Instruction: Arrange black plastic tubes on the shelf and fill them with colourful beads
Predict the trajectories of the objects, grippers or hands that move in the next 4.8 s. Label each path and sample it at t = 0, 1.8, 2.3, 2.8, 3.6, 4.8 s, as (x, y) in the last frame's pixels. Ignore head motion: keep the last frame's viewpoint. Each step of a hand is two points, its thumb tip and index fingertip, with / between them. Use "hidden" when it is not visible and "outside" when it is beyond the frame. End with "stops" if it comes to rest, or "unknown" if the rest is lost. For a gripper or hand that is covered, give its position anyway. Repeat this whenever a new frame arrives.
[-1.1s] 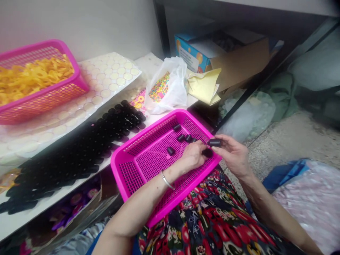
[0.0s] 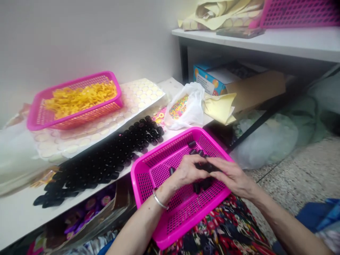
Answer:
black plastic tube: (208, 167) (169, 134) stops
black plastic tube: hidden hidden hidden (204, 157) (202, 155) (200, 166)
black plastic tube cap: hidden (165, 165) (176, 164) (175, 165) (180, 166) (185, 166)
left hand: (211, 175)/(212, 168) (164, 156)/(167, 157) (173, 158)/(178, 158) (173, 158)/(177, 160) (176, 162)/(181, 161) (182, 161)/(186, 161)
right hand: (213, 177)/(206, 160) (197, 144)/(197, 147) unknown

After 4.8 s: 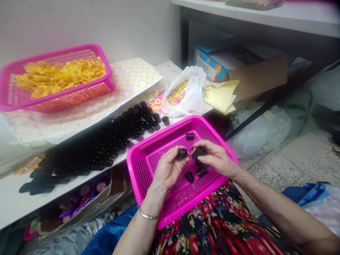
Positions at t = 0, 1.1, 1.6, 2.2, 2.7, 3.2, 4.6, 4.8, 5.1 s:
pink plastic mesh basket: (182, 170) (182, 170) (180, 171) (182, 181) (184, 171) stops
black plastic tube: (199, 152) (191, 155) (187, 127) (173, 117) stops
black plastic tube: hidden hidden hidden hidden hidden (217, 171) (234, 155) (233, 155) (228, 158)
black plastic tube cap: hidden hidden hidden hidden hidden (198, 159) (216, 155) (215, 154) (213, 153)
left hand: (179, 148)/(183, 147) (194, 160)/(190, 148) (141, 168)/(134, 159) (136, 177)/(134, 165) (156, 169)/(158, 162) (203, 173)/(202, 171) (223, 161)/(216, 152) (221, 159)/(214, 151) (220, 159)/(213, 149)
right hand: (199, 158)/(194, 146) (192, 161)/(183, 155) (184, 133)/(185, 126) (175, 119)/(172, 118) (208, 179)/(208, 177) (222, 175)/(212, 170) (232, 161)/(236, 150) (230, 161)/(235, 149) (222, 165)/(224, 152)

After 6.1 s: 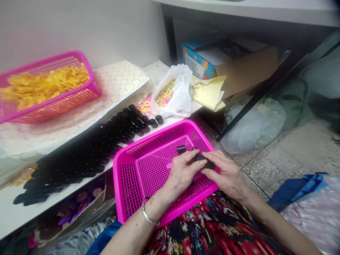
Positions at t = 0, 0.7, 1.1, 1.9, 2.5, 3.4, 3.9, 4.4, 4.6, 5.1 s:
black plastic tube: (205, 161) (173, 116) (163, 118) (158, 120) stops
black plastic tube: hidden hidden hidden (180, 152) (197, 145) (198, 157) (188, 151) (149, 127) (151, 120) hidden
left hand: (206, 162)/(204, 152) (171, 171)/(173, 170) (173, 164)/(169, 166) (169, 162)/(173, 162) (190, 157)/(188, 158) (200, 163)/(199, 154) (189, 156)/(184, 139) (153, 130)/(151, 123) (156, 127)/(158, 127) (160, 133)/(162, 134)
right hand: (205, 167)/(200, 153) (174, 120)/(171, 115) (168, 121)/(164, 119) (185, 152)/(180, 152) (196, 155)/(193, 146) (207, 161)/(194, 153) (187, 156)/(182, 149) (190, 142)/(188, 140) (191, 158)/(190, 161) (182, 163)/(180, 162)

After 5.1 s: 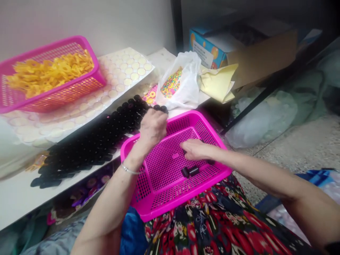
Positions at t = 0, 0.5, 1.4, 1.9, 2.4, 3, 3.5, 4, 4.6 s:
black plastic tube: (186, 152) (232, 144) (225, 153) (223, 152) (216, 156) (200, 145) (189, 137) (174, 109) (171, 111)
black plastic tube: (194, 171) (194, 171) (194, 171) (194, 171) (194, 171) (194, 171) (194, 171) (192, 167) (163, 149)
left hand: (167, 123)/(169, 125) (204, 162)/(211, 160) (217, 158)/(217, 151) (213, 158)/(214, 150) (212, 161)/(214, 156) (208, 152)/(205, 145) (188, 147)/(181, 133) (190, 172)/(194, 169) (170, 157)/(166, 146)
right hand: (188, 154)/(186, 153) (229, 149)/(230, 138) (222, 158)/(217, 148) (219, 157)/(213, 148) (217, 160)/(208, 154) (203, 149)/(197, 130) (194, 141)/(185, 140) (177, 114)/(174, 110) (190, 128)/(190, 131)

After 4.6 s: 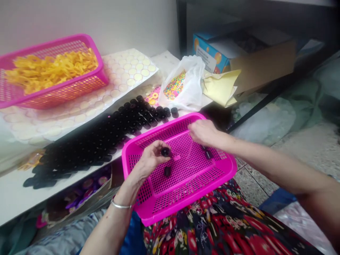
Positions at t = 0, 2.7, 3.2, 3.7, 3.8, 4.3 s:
pink plastic mesh basket: (179, 166) hidden hidden (228, 167) stops
black plastic tube: (165, 152) (183, 133) (155, 131) (155, 129) (154, 128) (151, 126)
left hand: (172, 159)/(168, 149) (192, 137)/(185, 127) (162, 132)/(154, 126) (160, 130)/(153, 125) (158, 130)/(151, 125) (159, 133)/(152, 127)

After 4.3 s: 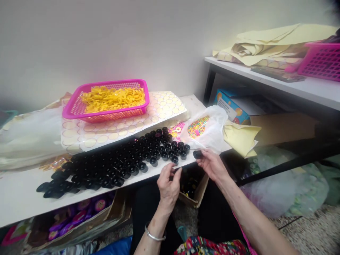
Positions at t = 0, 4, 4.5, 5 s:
pink plastic mesh basket: (246, 242) hidden (210, 211) (204, 218)
right hand: (200, 152)/(198, 152) outside unknown

